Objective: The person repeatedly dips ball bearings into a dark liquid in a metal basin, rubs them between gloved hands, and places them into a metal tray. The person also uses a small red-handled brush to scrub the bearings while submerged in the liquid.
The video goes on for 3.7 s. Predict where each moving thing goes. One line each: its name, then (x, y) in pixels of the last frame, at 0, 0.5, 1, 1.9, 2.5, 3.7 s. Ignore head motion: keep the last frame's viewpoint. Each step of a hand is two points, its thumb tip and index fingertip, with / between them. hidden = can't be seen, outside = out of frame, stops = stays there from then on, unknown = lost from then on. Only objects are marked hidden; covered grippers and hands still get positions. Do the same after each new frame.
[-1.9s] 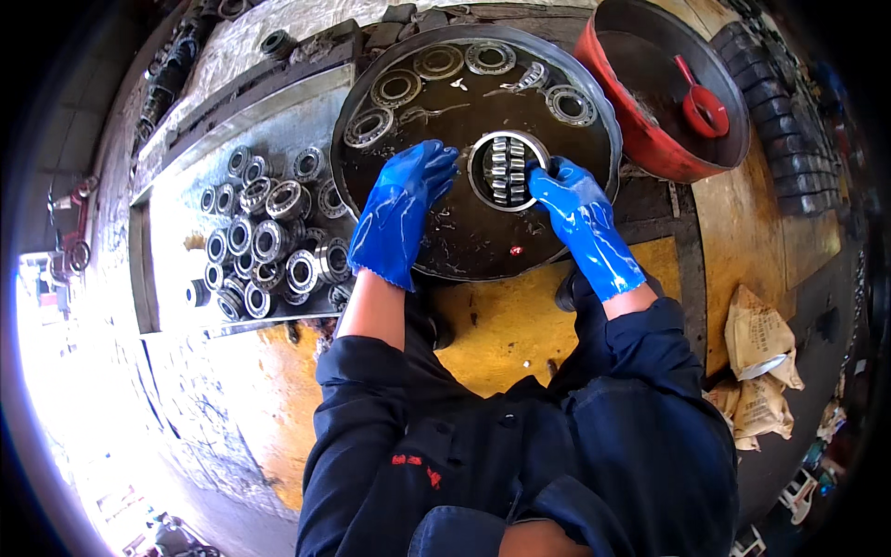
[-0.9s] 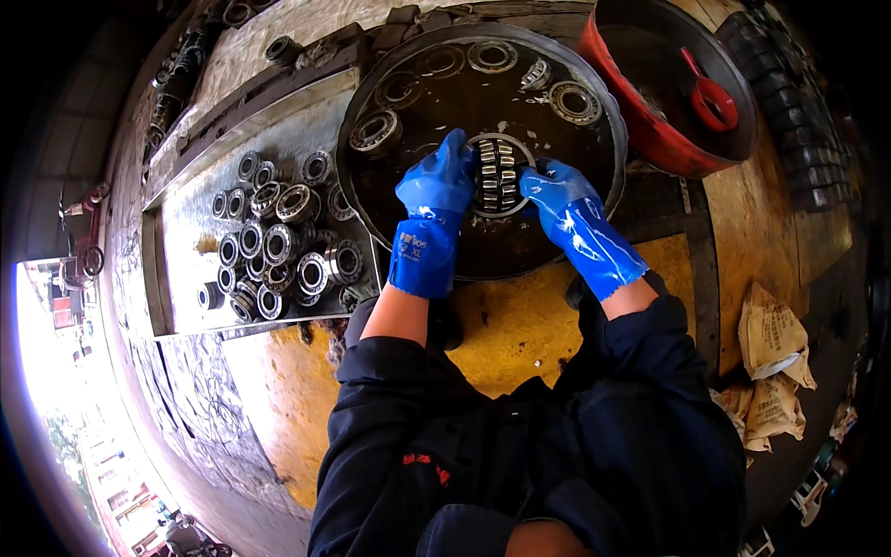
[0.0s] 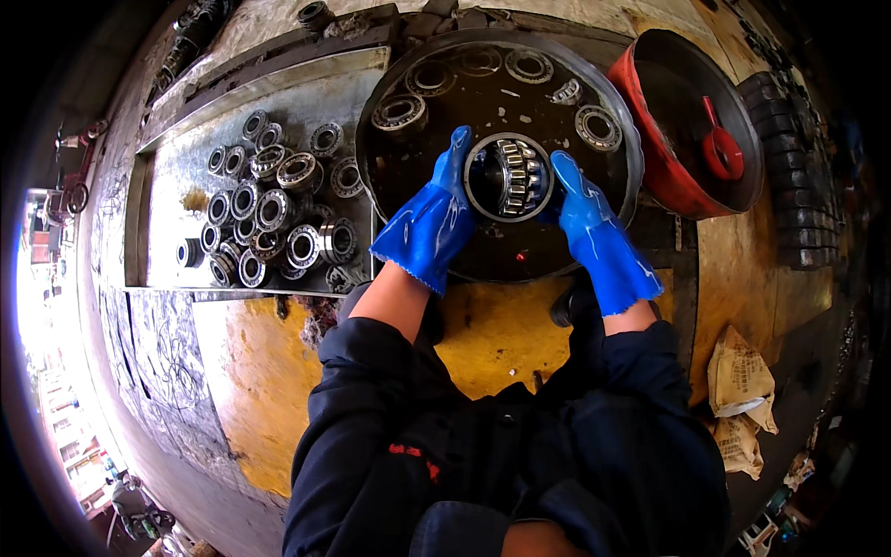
large steel roller bearing: (508, 177) (506, 177) (522, 180) (466, 138) (471, 149) (471, 174)
small red-handled brush: (521, 256) (521, 256) (521, 256) (554, 210) (581, 172) (584, 177)
right hand: (563, 156)/(540, 165) (552, 161)/(538, 160) (549, 178)/(543, 180) (534, 260)/(528, 241) (582, 167)/(576, 161) (535, 173)/(532, 172)

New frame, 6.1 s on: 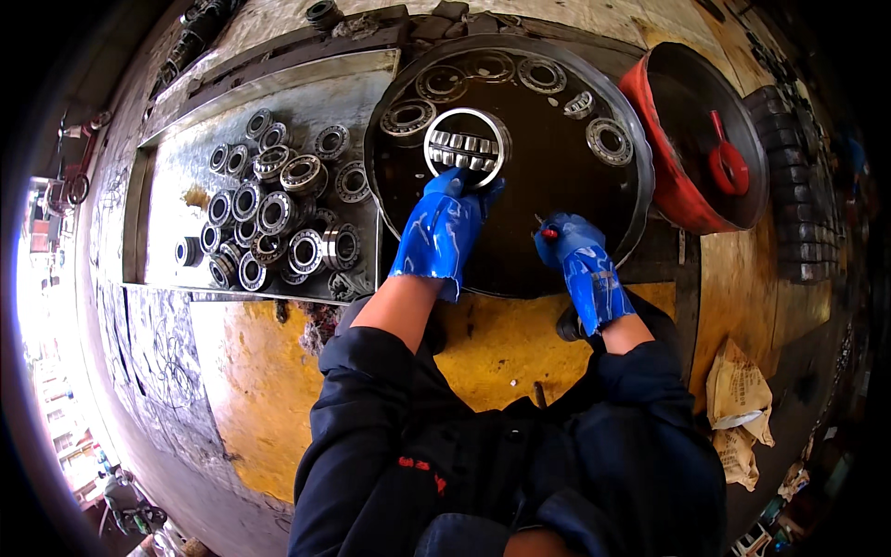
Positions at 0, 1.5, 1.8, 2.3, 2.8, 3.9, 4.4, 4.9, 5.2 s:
large steel roller bearing: (465, 148) (484, 174) (460, 177) (461, 197) (461, 210) (491, 197) (525, 196) (494, 199) (504, 195)
small red-handled brush: (547, 231) (587, 174) (585, 176) (575, 181) (575, 166) hidden hidden hidden hidden
left hand: (470, 173)/(482, 155) (506, 177)/(528, 175) (496, 176)/(539, 182) (508, 210)/(545, 212) (507, 220)/(543, 232) (486, 209)/(483, 201) (488, 166)/(498, 181) (482, 157)/(501, 168) (500, 188)/(494, 171)
right hand: (544, 234)/(551, 235) (601, 165)/(598, 165) (596, 169)/(593, 169) (581, 170)/(576, 171) (577, 166)/(571, 168) (550, 179)/(543, 184) (560, 210)/(553, 212) (558, 185)/(541, 206) (603, 192)/(572, 193)

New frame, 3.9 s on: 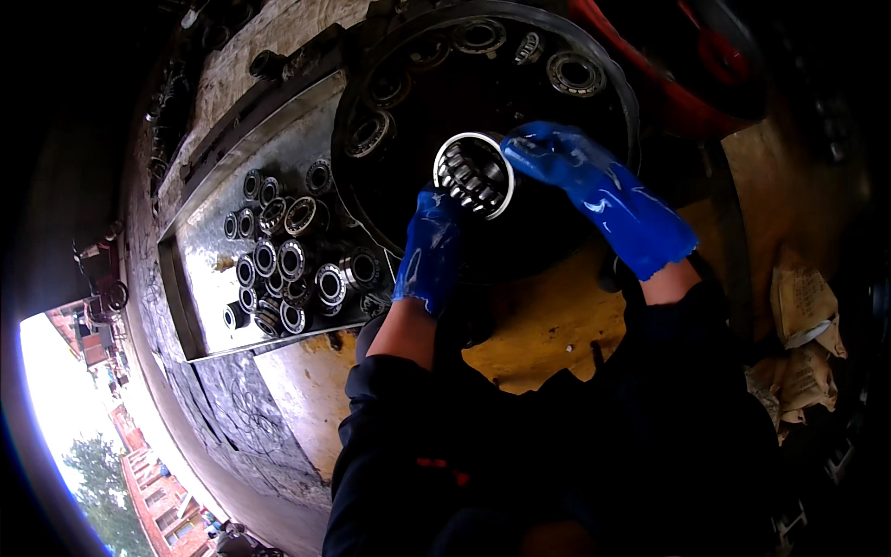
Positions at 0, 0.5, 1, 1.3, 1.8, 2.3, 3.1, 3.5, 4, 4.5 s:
large steel roller bearing: (473, 175) (509, 161) (476, 176) (477, 171) (494, 166) (511, 157) (543, 149) (480, 173) (332, 232) (332, 232)
left hand: (464, 192)/(463, 183) (448, 149)/(470, 159) (441, 143)/(469, 145) (466, 168)/(459, 152) (462, 184)/(462, 171) (458, 223)/(457, 208) (491, 153)/(514, 142) (444, 180)/(462, 168) (307, 248)/(296, 224) (340, 171)/(356, 147)
right hand: (513, 141)/(516, 145) (543, 166)/(541, 170) (521, 145)/(521, 169) (555, 140)/(532, 150) (558, 146)/(540, 131) (542, 121)/(533, 114) (549, 104)/(545, 106) (517, 130)/(523, 135) (504, 152)/(515, 157) (527, 198)/(542, 184)

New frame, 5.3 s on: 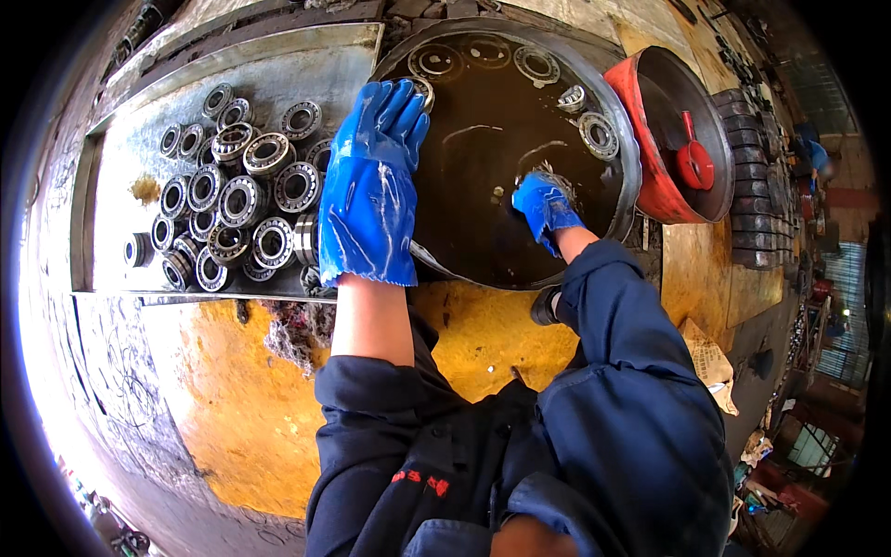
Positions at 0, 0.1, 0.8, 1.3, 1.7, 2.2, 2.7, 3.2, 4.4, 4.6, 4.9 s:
left hand: (351, 127)/(368, 101) (354, 123)/(370, 98) (372, 100)/(399, 88) (375, 97)/(402, 83) (381, 90)/(409, 78) (401, 93)/(426, 78) (412, 95)/(441, 80) (407, 72)/(445, 64) (402, 83)/(428, 73) stops
right hand: (518, 199)/(524, 193) (511, 182)/(520, 174) (470, 173)/(487, 176) (484, 182)/(474, 181) (509, 222)/(511, 221) (514, 230)/(529, 221) (513, 231)/(524, 222) (531, 229)/(527, 217) (536, 227)/(542, 219) (543, 229)/(541, 219) (542, 231)/(544, 218)

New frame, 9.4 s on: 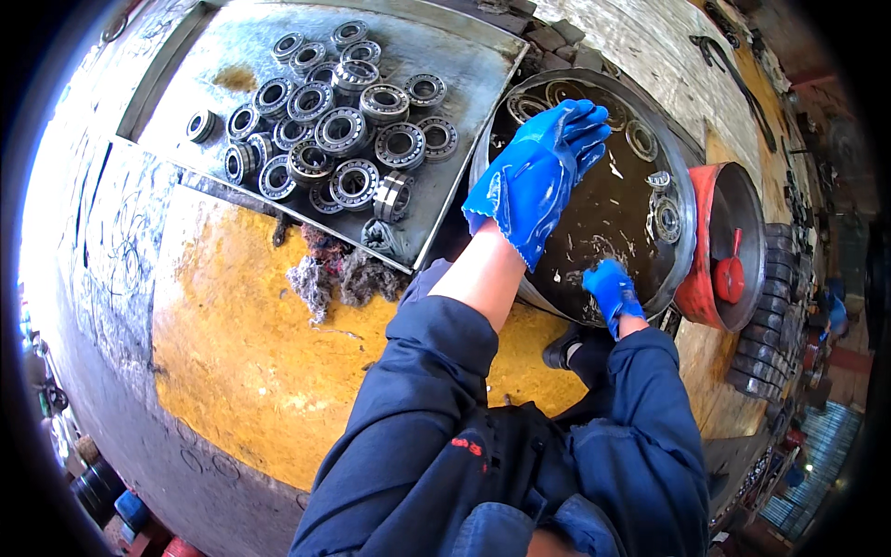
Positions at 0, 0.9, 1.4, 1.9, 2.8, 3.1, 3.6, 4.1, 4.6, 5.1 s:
right hand: (589, 275)/(595, 266) (583, 276)/(588, 274) (584, 276)/(587, 272) (592, 276)/(595, 274) (583, 275)/(590, 270) (577, 281)/(579, 278) (576, 284)/(581, 275) (584, 280)/(583, 270) stops

